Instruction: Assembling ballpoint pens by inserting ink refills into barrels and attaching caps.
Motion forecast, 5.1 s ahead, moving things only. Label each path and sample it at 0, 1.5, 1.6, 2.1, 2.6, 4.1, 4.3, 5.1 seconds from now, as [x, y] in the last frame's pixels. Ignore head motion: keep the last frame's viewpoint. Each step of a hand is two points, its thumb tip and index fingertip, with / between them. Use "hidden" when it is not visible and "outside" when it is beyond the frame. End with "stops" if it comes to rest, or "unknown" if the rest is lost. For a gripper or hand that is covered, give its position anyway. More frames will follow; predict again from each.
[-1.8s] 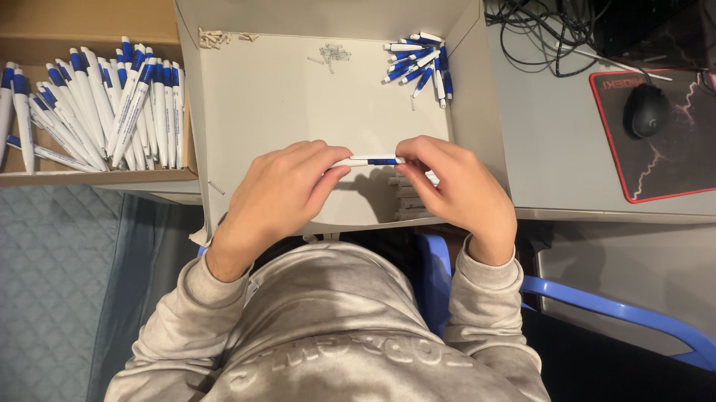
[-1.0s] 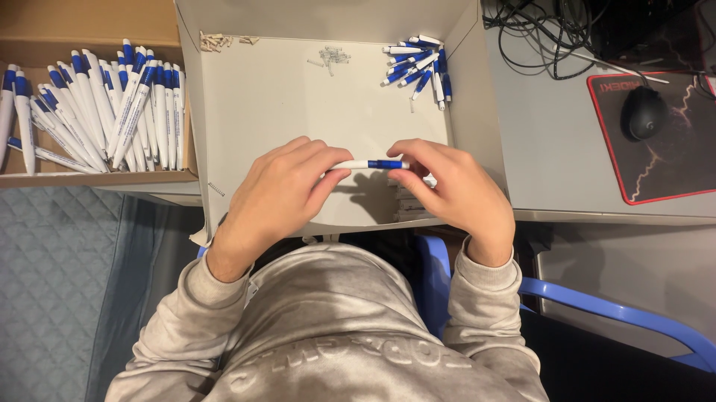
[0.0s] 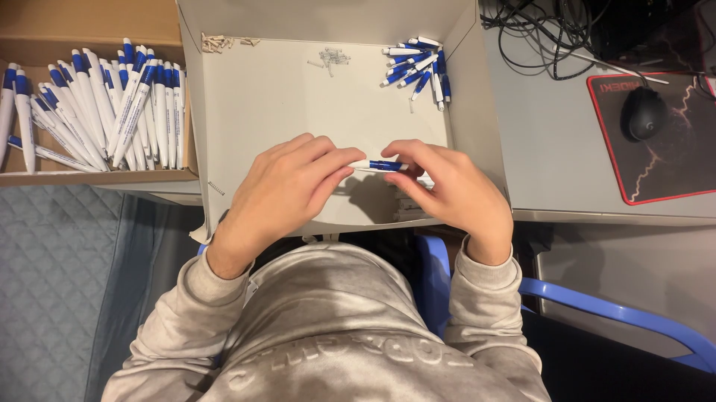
left hand: [350, 167]/[364, 159] [343, 168]/[353, 156] [342, 168]/[352, 156] [345, 167]/[353, 159] [354, 180]/[372, 166] [349, 169]/[368, 156] [350, 169]/[369, 154] [359, 180]/[371, 161]
right hand: [392, 174]/[381, 152] [396, 162]/[383, 157] [393, 167]/[378, 152] [397, 168]/[386, 157] [398, 164]/[390, 176] [391, 173]/[383, 150] [400, 168]/[384, 160] [393, 168]/[400, 186]

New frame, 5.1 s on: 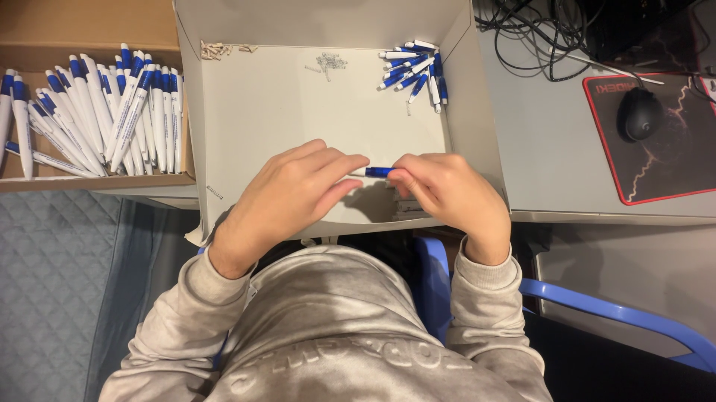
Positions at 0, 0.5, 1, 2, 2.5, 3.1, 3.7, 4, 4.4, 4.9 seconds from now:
left hand: [358, 182]/[369, 163] [354, 175]/[371, 159] [357, 182]/[371, 160] [357, 181]/[367, 168] [354, 177]/[369, 164] [358, 183]/[367, 170] [343, 169]/[364, 155] [352, 186]/[361, 167] [356, 183]/[367, 173] [347, 173]/[368, 151]
right hand: [391, 170]/[398, 188] [389, 179]/[377, 156] [392, 173]/[389, 179] [388, 176]/[388, 186] [385, 182]/[377, 162] [388, 177]/[389, 184] [389, 176]/[385, 179] [388, 175]/[398, 192] [383, 182]/[384, 178] [389, 178]/[384, 178]

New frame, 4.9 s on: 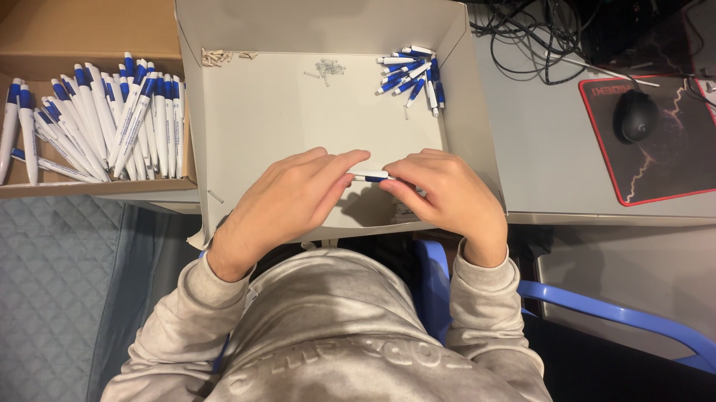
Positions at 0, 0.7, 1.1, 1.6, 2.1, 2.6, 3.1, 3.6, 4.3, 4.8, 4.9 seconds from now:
white ballpoint pen with blue cap: [345, 175] [346, 183] [346, 181] [346, 183] [344, 183] [344, 183] [334, 164] [142, 112] [73, 112] [64, 98] [73, 101]
left hand: [345, 176]/[366, 155] [354, 188]/[361, 181] [356, 188]/[368, 175] [354, 188]/[365, 177] [345, 179]/[360, 170] [351, 189]/[362, 177] [346, 170]/[355, 152] [158, 100]/[8, 66] [6, 63]/[52, 73] [75, 76]/[40, 45] [82, 81]/[52, 55]
right hand: [387, 181]/[382, 181] [386, 181]/[396, 197] [382, 186]/[372, 177] [381, 183]/[382, 186] [383, 188]/[369, 176] [384, 182]/[376, 181] [387, 181]/[381, 170] [387, 174]/[386, 179] [389, 173]/[387, 179] [406, 178]/[393, 176] [405, 178]/[397, 177]

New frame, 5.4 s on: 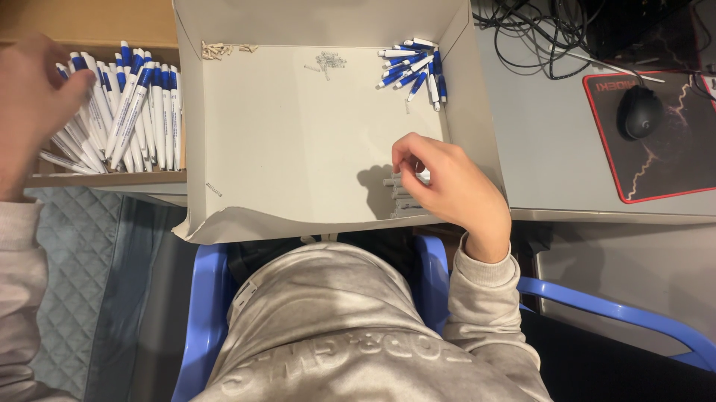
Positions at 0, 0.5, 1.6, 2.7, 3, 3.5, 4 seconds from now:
thin white ink refill: hidden hidden hidden [357, 144] [380, 152] hidden hidden
left hand: [89, 74]/[68, 61] [159, 52]/[165, 57] [264, 218]/[258, 214] [330, 157]/[329, 155] [355, 158]/[355, 158] [330, 103]/[332, 98] [304, 70]/[299, 68]
right hand: [410, 171]/[401, 169] [413, 171]/[407, 165] [406, 167]/[400, 164] [405, 170]/[399, 166] [401, 166]/[398, 154] [403, 167]/[386, 157] [408, 167]/[391, 168]

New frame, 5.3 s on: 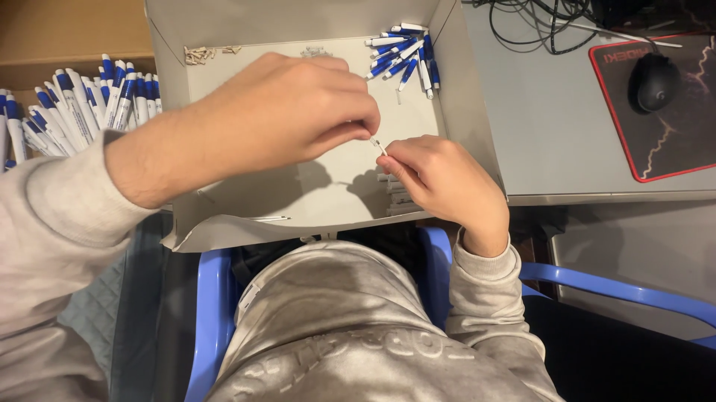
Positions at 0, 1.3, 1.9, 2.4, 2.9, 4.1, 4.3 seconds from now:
thin white ink refill: [392, 160] [416, 138] [419, 141] [421, 138] [422, 138] [409, 148] [405, 150]
small metal spring: [374, 140] [391, 124] [393, 126] [395, 123] [397, 122] [382, 139] [379, 143]
left hand: [365, 130]/[356, 133] [356, 154]/[395, 77] [376, 177]/[381, 169] [385, 181]/[380, 176] [399, 158]/[393, 153] [359, 142]/[365, 134] [358, 144]/[363, 134]
right hand: [383, 161]/[409, 176] [403, 138]/[405, 138] [412, 138]/[410, 134] [413, 136]/[416, 133] [415, 136]/[417, 134] [404, 148]/[399, 148] [400, 149]/[396, 151]

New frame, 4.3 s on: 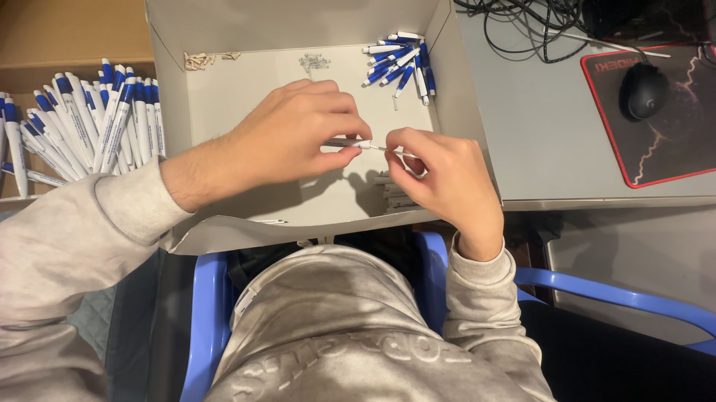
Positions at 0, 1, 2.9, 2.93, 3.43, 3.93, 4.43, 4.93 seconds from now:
thin white ink refill: [403, 154] [379, 156] hidden hidden hidden hidden hidden hidden
white pen barrel: [333, 142] [341, 157] [383, 163] stops
left hand: [357, 148]/[362, 139] [361, 159]/[364, 159] unknown
right hand: [398, 154]/[394, 155] [388, 166]/[417, 109] [376, 167]/[373, 171] [376, 167]/[372, 171] [379, 167]/[376, 170] [381, 165]/[402, 179] [382, 167]/[395, 178] [381, 166]/[403, 179]

